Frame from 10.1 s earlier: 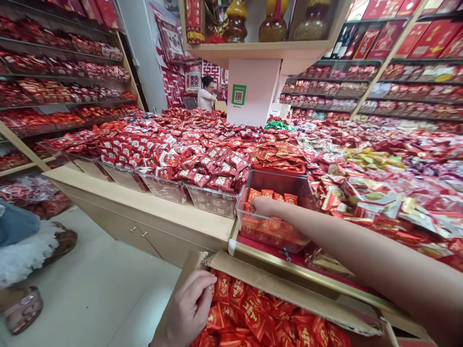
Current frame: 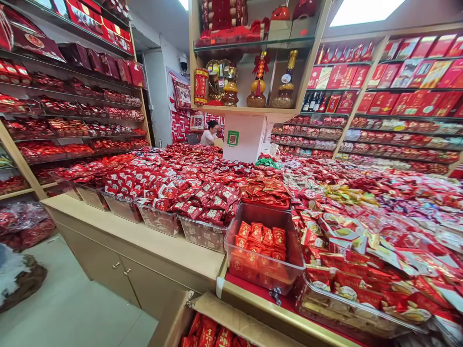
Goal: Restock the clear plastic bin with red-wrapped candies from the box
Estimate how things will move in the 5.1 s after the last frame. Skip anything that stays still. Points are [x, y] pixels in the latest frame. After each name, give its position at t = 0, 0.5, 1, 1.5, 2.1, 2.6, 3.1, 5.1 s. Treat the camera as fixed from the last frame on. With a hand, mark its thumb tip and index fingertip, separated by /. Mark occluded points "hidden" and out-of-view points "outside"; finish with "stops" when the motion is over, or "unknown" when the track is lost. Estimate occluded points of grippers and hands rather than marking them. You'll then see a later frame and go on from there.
red-wrapped candy: hidden hidden [247, 318] [247, 311] [277, 241] hidden hidden hidden

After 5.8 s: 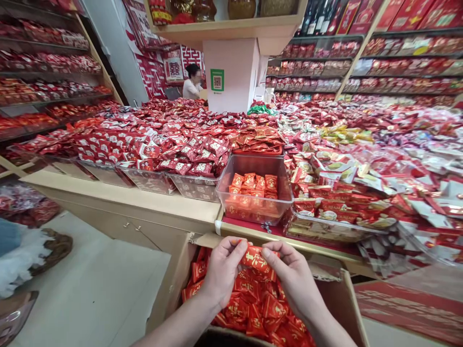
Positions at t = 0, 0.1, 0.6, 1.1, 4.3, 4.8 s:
red-wrapped candy: [255, 258] [255, 259] [250, 270] [253, 262] hidden hidden
red-wrapped candy: hidden hidden hidden hidden [256, 285] [253, 250]
left hand: [247, 242]/[245, 245] [249, 246]/[246, 244] [247, 260]/[246, 257] [253, 263]/[251, 249] [255, 299]/[256, 273] [258, 255]/[260, 251]
right hand: [264, 251]/[264, 250] [261, 258]/[262, 258] [259, 266]/[262, 275] [256, 257]/[259, 255] unknown

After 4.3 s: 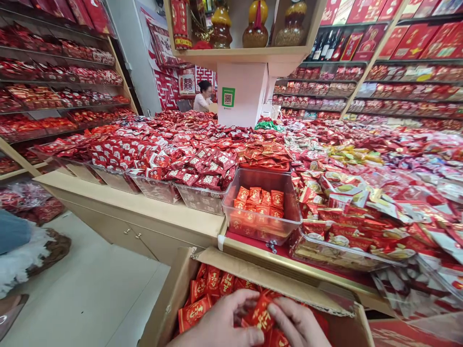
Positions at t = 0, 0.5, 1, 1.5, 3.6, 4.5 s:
red-wrapped candy: [262, 315] [261, 273] [264, 248] [243, 186] [243, 193] [243, 193]
left hand: [260, 333]/[262, 300] [267, 282]/[268, 276] [235, 266]/[239, 257] [201, 251]/[206, 245] [238, 333]/[242, 326] [246, 265]/[263, 275]

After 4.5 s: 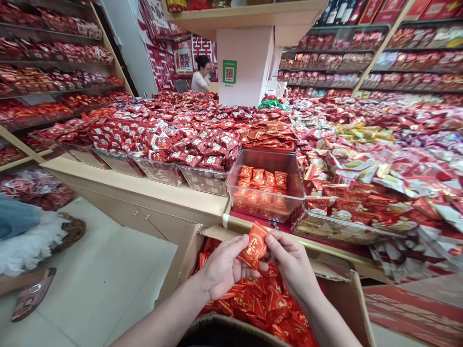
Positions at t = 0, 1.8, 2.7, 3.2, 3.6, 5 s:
red-wrapped candy: [254, 245] hidden [263, 177] hidden hidden hidden
left hand: [249, 236]/[264, 244] [207, 232]/[213, 228] [208, 234]/[216, 233] stops

